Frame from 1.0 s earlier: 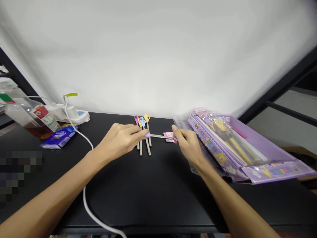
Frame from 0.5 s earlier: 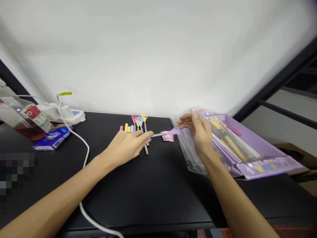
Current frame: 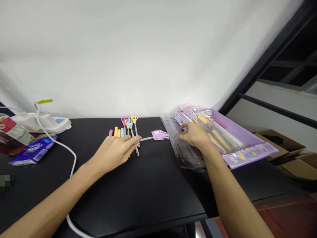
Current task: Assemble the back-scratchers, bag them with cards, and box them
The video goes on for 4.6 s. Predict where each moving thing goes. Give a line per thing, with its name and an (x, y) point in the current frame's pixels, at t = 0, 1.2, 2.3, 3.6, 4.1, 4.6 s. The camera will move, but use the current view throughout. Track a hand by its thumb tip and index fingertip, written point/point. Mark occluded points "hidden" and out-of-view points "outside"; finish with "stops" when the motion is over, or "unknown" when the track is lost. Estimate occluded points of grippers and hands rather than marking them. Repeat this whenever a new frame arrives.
purple back-scratcher: (144, 139) (165, 131) (156, 148) (132, 132) (124, 128) (120, 126)
clear plastic sleeve bag: (179, 142) (135, 149) (120, 133) (120, 126) stops
left hand: (136, 144)/(138, 138) (140, 137)/(135, 129) (121, 123)/(107, 114) (121, 123)/(113, 117) (140, 138)/(137, 133) (134, 133)/(131, 123)
right hand: (183, 137)/(179, 130) (164, 116)/(160, 124) (159, 150)/(152, 148) (156, 148)/(153, 141) (145, 153)/(158, 143) (150, 155)/(148, 151)

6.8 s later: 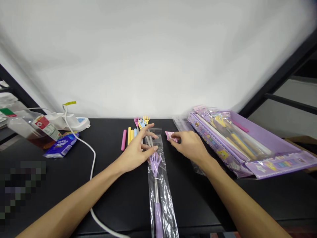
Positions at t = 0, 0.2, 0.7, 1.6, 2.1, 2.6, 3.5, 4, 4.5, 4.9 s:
purple back-scratcher: (157, 195) (157, 196) (160, 193) (159, 198) (160, 198) (159, 197) (159, 196) (161, 195) (162, 188) (165, 157)
clear plastic sleeve bag: (159, 187) (160, 190) (162, 189) (162, 190) (162, 190) (162, 190) (161, 188) (163, 187) (164, 184) (164, 154)
small pink label card: (171, 136) (171, 135) (168, 125) (160, 133) (158, 135) (158, 135) (157, 139) (158, 140) (156, 136) (136, 122)
left hand: (158, 147)/(154, 125) (159, 149)/(155, 128) (160, 146)/(158, 143) (163, 150)/(159, 127) (160, 148)/(156, 127) (160, 144)/(154, 125) (157, 141)/(152, 124) (157, 140)/(154, 124) (161, 150)/(151, 122) (147, 131)/(132, 113)
right hand: (170, 138)/(170, 139) (172, 137)/(170, 139) (175, 128)/(173, 128) (168, 133)/(168, 129) (162, 133)/(164, 130) (161, 133)/(164, 131) (160, 141)/(159, 135) (160, 141)/(157, 136) (161, 140)/(161, 138) (163, 156)/(171, 145)

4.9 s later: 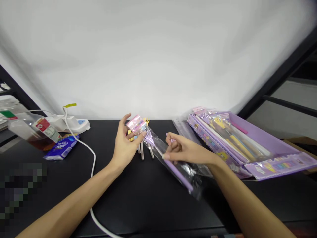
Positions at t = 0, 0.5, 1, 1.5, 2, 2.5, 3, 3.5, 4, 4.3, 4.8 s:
purple back-scratcher: (164, 159) (164, 153) (157, 149) (214, 132) (223, 135) hidden hidden hidden hidden hidden hidden
clear plastic sleeve bag: (163, 155) (161, 149) (157, 147) (210, 128) (222, 133) hidden hidden hidden hidden hidden hidden
small pink label card: (136, 124) (136, 126) (127, 120) (182, 99) (210, 109) hidden hidden hidden hidden hidden hidden
yellow claw on telescopic metal shaft: (148, 129) (148, 129) (148, 129) (148, 129) (148, 129) (148, 129) (148, 129) (160, 143) (160, 134) (159, 135) (163, 131)
left hand: (146, 133)/(132, 115) (147, 135)/(136, 116) (144, 130)/(127, 113) (180, 111)/(168, 99) (207, 133)/(207, 132) (158, 120)/(158, 121) (130, 134)/(131, 130) (136, 137)/(136, 134) (135, 137)/(131, 140) (134, 140)/(132, 139) (135, 134)/(132, 140)
right hand: (163, 158)/(171, 146) (161, 153)/(170, 143) (173, 168)/(167, 146) (207, 133)/(204, 127) (228, 133)/(228, 131) (200, 117)/(201, 121) (152, 142)/(146, 140) (163, 151)/(158, 141) (160, 142)/(157, 131) (160, 143)/(157, 132) (161, 138)/(162, 132)

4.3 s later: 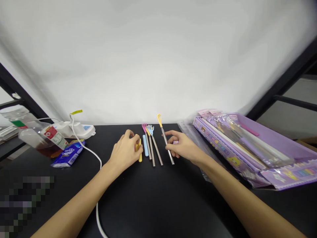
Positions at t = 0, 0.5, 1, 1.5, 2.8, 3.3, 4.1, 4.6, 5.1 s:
yellow claw on telescopic metal shaft: (165, 139) (170, 136) (180, 132) (186, 130) (185, 136) (178, 136) (176, 142) (180, 149) (170, 136)
yellow handle grip: (138, 145) (140, 139) (136, 139) (141, 135) (145, 145) (144, 145) (143, 146) (148, 157) (143, 146)
left hand: (140, 145)/(138, 144) (141, 139)/(138, 146) (137, 140)/(137, 137) (140, 138)/(147, 132) (150, 145)/(151, 149) (153, 146)/(152, 149) (151, 147)/(150, 145) (160, 155)/(154, 166) (153, 144)/(154, 141)
right hand: (167, 148)/(163, 136) (168, 143)/(168, 137) (173, 126)/(176, 132) (185, 118)/(173, 120) (180, 126)/(187, 146) (173, 126)/(177, 141) (177, 127)/(190, 141) (179, 131)/(191, 150) (170, 129)/(174, 127)

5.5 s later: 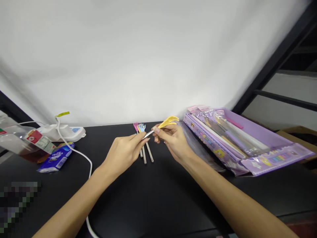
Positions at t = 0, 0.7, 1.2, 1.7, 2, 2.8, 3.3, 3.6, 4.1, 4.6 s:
yellow claw on telescopic metal shaft: (158, 129) (155, 126) (164, 125) (171, 123) (163, 126) (168, 124) (163, 129) (163, 131) (161, 128) (164, 124)
yellow handle grip: (134, 142) (95, 154) (83, 155) (80, 144) (82, 155) (137, 136) (134, 141) (135, 143) (111, 152) (89, 148)
left hand: (147, 140)/(148, 137) (140, 136)/(140, 133) (143, 135)/(141, 133) (141, 133)/(141, 129) (144, 136)/(145, 130) (144, 136)/(141, 134) (147, 139)/(145, 135) (149, 141)/(147, 143) (147, 137)/(147, 133) (143, 134)/(144, 129)
right hand: (154, 128)/(154, 130) (180, 107)/(185, 117) (213, 97)/(206, 112) (239, 98)/(229, 111) (210, 102)/(209, 111) (176, 116)/(174, 122) (166, 123)/(159, 128) (164, 127)/(157, 132) (189, 107)/(179, 119) (210, 99)/(199, 112)

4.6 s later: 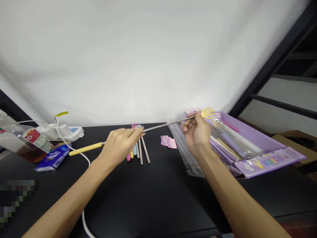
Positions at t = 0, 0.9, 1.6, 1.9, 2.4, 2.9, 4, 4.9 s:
yellow claw on telescopic metal shaft: (159, 126) (160, 127) (157, 132) (157, 134) (149, 128) (150, 129) (143, 137) (136, 134)
yellow handle grip: (85, 149) (99, 145) (130, 141) (131, 144) (130, 156) (138, 164) (176, 138) (165, 140)
clear plastic sleeve bag: hidden hidden hidden hidden (189, 149) (188, 147) (126, 138) (127, 133)
left hand: (140, 136)/(140, 131) (138, 136)/(138, 130) (143, 140)/(139, 140) (144, 142)/(137, 149) (146, 138)/(149, 139) (151, 142)/(152, 147) (127, 129)/(114, 112) (130, 130)/(121, 123)
right hand: (204, 103)/(194, 115) (200, 106)/(191, 117) (164, 124)/(165, 130) (163, 128)/(163, 134) (181, 131)/(181, 128) (186, 135)/(182, 132) (167, 138)/(164, 141) (160, 140)/(158, 140)

